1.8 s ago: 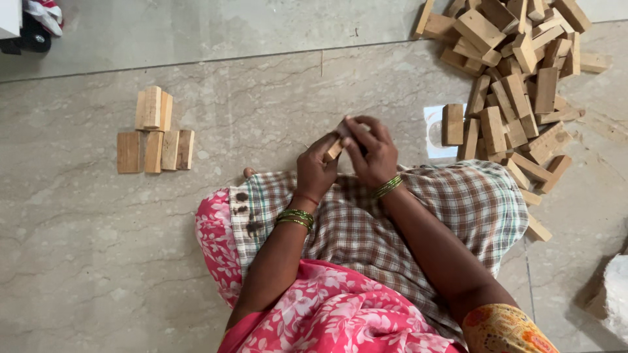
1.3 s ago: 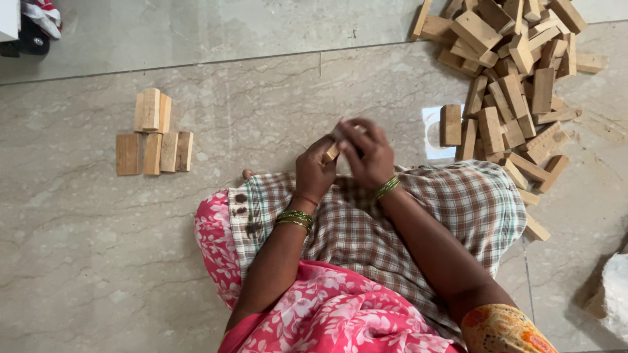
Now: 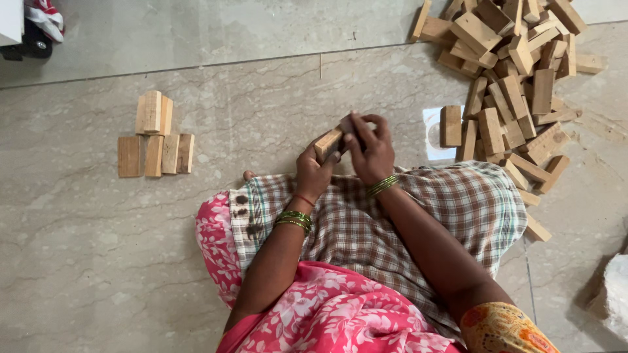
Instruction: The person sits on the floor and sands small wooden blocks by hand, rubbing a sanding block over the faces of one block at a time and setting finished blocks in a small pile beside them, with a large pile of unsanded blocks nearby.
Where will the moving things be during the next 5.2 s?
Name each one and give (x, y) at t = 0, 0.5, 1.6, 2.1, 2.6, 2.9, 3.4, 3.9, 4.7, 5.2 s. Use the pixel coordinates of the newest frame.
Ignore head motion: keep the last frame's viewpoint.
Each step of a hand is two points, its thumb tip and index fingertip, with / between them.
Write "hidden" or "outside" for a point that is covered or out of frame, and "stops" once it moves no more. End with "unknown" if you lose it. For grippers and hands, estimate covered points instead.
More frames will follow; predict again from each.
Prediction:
wooden block with one dark face: (333, 140) (336, 140) (323, 152) (322, 151) (323, 153) (327, 153) (323, 150) (316, 146) (305, 144) (300, 143)
dark brown sanding pad: (349, 128) (367, 122) (336, 139) (335, 142) (336, 144) (337, 137) (342, 138) (329, 150) (333, 151) (327, 156)
left hand: (337, 152)/(333, 135) (336, 149)/(328, 133) (323, 153)/(323, 122) (320, 150)/(324, 123) (321, 151)/(324, 123) (325, 153)/(328, 124) (303, 142)/(322, 121) (294, 140)/(316, 121) (279, 143)/(300, 119) (271, 144)/(295, 119)
right hand: (348, 134)/(353, 111) (368, 118)/(369, 102) (344, 149)/(336, 130) (345, 153)/(334, 134) (343, 158)/(336, 138) (341, 147)/(338, 128) (344, 144)/(341, 126) (330, 157)/(330, 132) (331, 158)/(330, 132) (328, 162)/(326, 138)

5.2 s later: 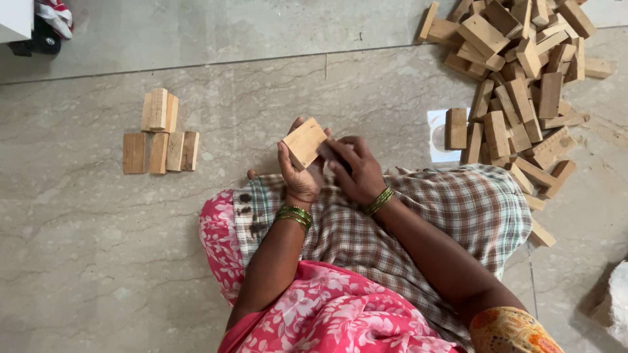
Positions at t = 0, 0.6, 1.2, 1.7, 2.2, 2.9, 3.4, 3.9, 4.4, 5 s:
wooden block with one dark face: (304, 143) (304, 143) (308, 143) (320, 149) (323, 153) (324, 154) (326, 157) (327, 159) (321, 153) (305, 143)
dark brown sanding pad: (331, 156) (328, 163) (337, 161) (333, 157) (330, 160) (333, 155) (337, 149) (342, 147) (333, 155) (319, 172)
left hand: (275, 143)/(300, 119) (275, 143)/(297, 119) (283, 142)/(300, 121) (304, 144)/(319, 125) (301, 142)/(318, 125) (299, 144)/(326, 126) (304, 146)/(329, 126) (305, 145)/(331, 125) (297, 143)/(321, 121) (271, 142)/(296, 120)
right hand: (332, 162)/(330, 138) (330, 167)/(330, 143) (340, 167)/(336, 146) (331, 180)/(331, 136) (341, 178)/(327, 143) (335, 172)/(332, 137) (340, 167)/(339, 131) (344, 162)/(343, 127) (338, 173)/(333, 137) (331, 190)/(318, 158)

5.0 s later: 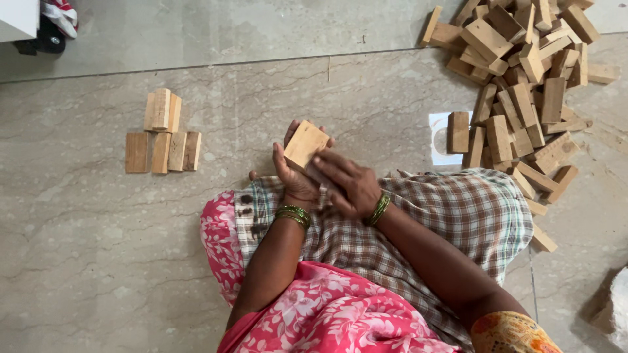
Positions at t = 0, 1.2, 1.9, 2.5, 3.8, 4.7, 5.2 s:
wooden block with one dark face: (306, 145) (326, 147) (330, 152) (321, 145) (335, 142) (327, 140) (331, 146)
dark brown sanding pad: (320, 174) (352, 137) (356, 139) (348, 141) (359, 143) (352, 136) (349, 143)
left hand: (272, 143)/(297, 122) (308, 138)/(319, 125) (317, 140)/(330, 131) (306, 135)/(314, 124) (352, 160)/(324, 121) (344, 154)/(320, 122) (349, 161)/(335, 130)
right hand: (332, 192)/(319, 160) (353, 153)/(354, 122) (356, 149)/(356, 119) (352, 157)/(349, 125) (371, 143)/(353, 124) (362, 150)/(352, 122) (352, 155)/(346, 127)

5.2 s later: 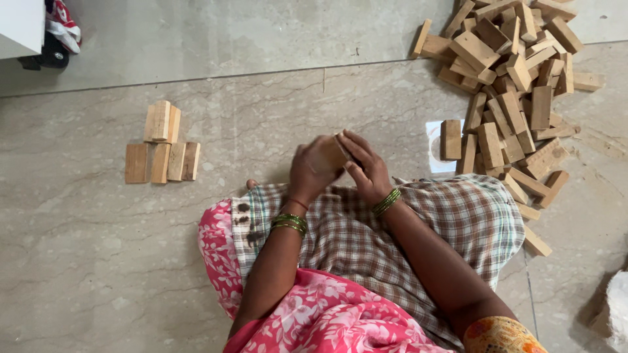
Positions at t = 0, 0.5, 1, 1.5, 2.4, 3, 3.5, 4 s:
wooden block with one dark face: (328, 155) (329, 154) (317, 148) (320, 151) (326, 158) (317, 155) (322, 154) (327, 154)
dark brown sanding pad: (345, 151) (345, 151) (340, 156) (341, 156) (335, 158) (324, 166) (351, 146) (335, 160)
left hand: (346, 169)/(332, 139) (343, 167)/(327, 137) (332, 163)/(311, 133) (337, 168)/(316, 135) (312, 144)/(318, 131) (304, 143)/(319, 135) (316, 151)/(329, 148) (315, 149)/(332, 140)
right hand: (348, 164)/(342, 136) (348, 163)/(341, 136) (346, 170)/(335, 142) (348, 170)/(335, 142) (335, 175)/(335, 139) (332, 183)/(325, 153) (357, 159)/(352, 130) (341, 179)/(337, 142)

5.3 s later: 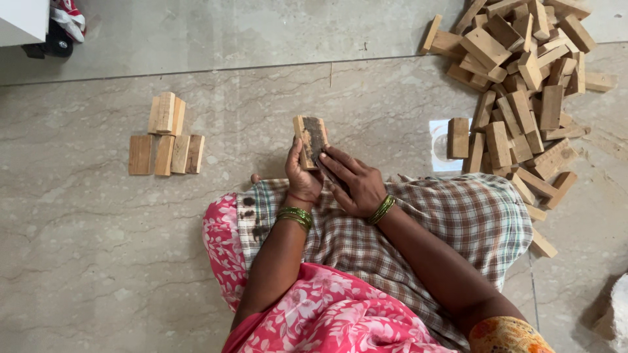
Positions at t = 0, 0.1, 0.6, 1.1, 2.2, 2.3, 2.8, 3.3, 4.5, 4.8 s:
wooden block with one dark face: (311, 142) (323, 145) (315, 139) (328, 145) (336, 147) (331, 144) (334, 147) (325, 144) (331, 165) (332, 150)
dark brown sanding pad: (328, 171) (339, 157) (337, 160) (343, 152) (362, 134) (352, 142) (349, 150) (333, 175) (338, 156) (325, 180)
left hand: (296, 140)/(312, 126) (306, 140)/(320, 126) (312, 139)/(310, 126) (329, 146)/(315, 123) (324, 143)/(330, 128) (318, 136)/(322, 120) (320, 136)/(335, 124) (310, 140)/(317, 127) (327, 141)/(349, 148) (318, 144)/(343, 149)
right hand: (335, 188)/(324, 155) (344, 173)/(340, 141) (340, 178)/(336, 145) (344, 167)/(345, 134) (371, 146)/(365, 117) (359, 157)/(352, 124) (351, 163)/(344, 131) (342, 188)/(327, 160) (347, 172)/(334, 142) (339, 197)/(318, 172)

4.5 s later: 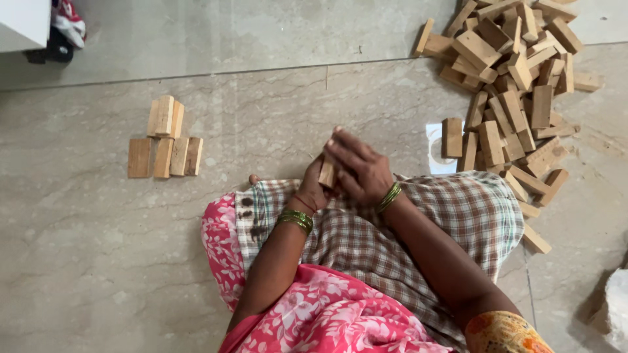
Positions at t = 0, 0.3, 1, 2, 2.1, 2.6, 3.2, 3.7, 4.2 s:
wooden block with one dark face: (329, 167) (330, 152) (323, 136) (336, 153) (338, 155) (336, 156) (329, 161) (329, 161) (340, 161)
dark brown sanding pad: (336, 157) (323, 181) (353, 164) (359, 137) (362, 139) (354, 145) (336, 164) (336, 164) (347, 151)
left hand: (324, 144)/(346, 150) (316, 147)/(341, 151) (319, 149)/(305, 133) (325, 162)/(325, 147) (336, 163)/(335, 145) (339, 163)/(334, 142) (335, 160)/(336, 157) (328, 161)/(329, 143) (333, 171)/(338, 147)
right hand: (344, 173)/(331, 143) (337, 197)/(316, 173) (361, 149)/(344, 142) (360, 151)/(360, 121) (357, 151)/(362, 120) (347, 165)/(351, 124) (345, 182)/(331, 145) (344, 184)/(330, 146) (351, 170)/(341, 131)

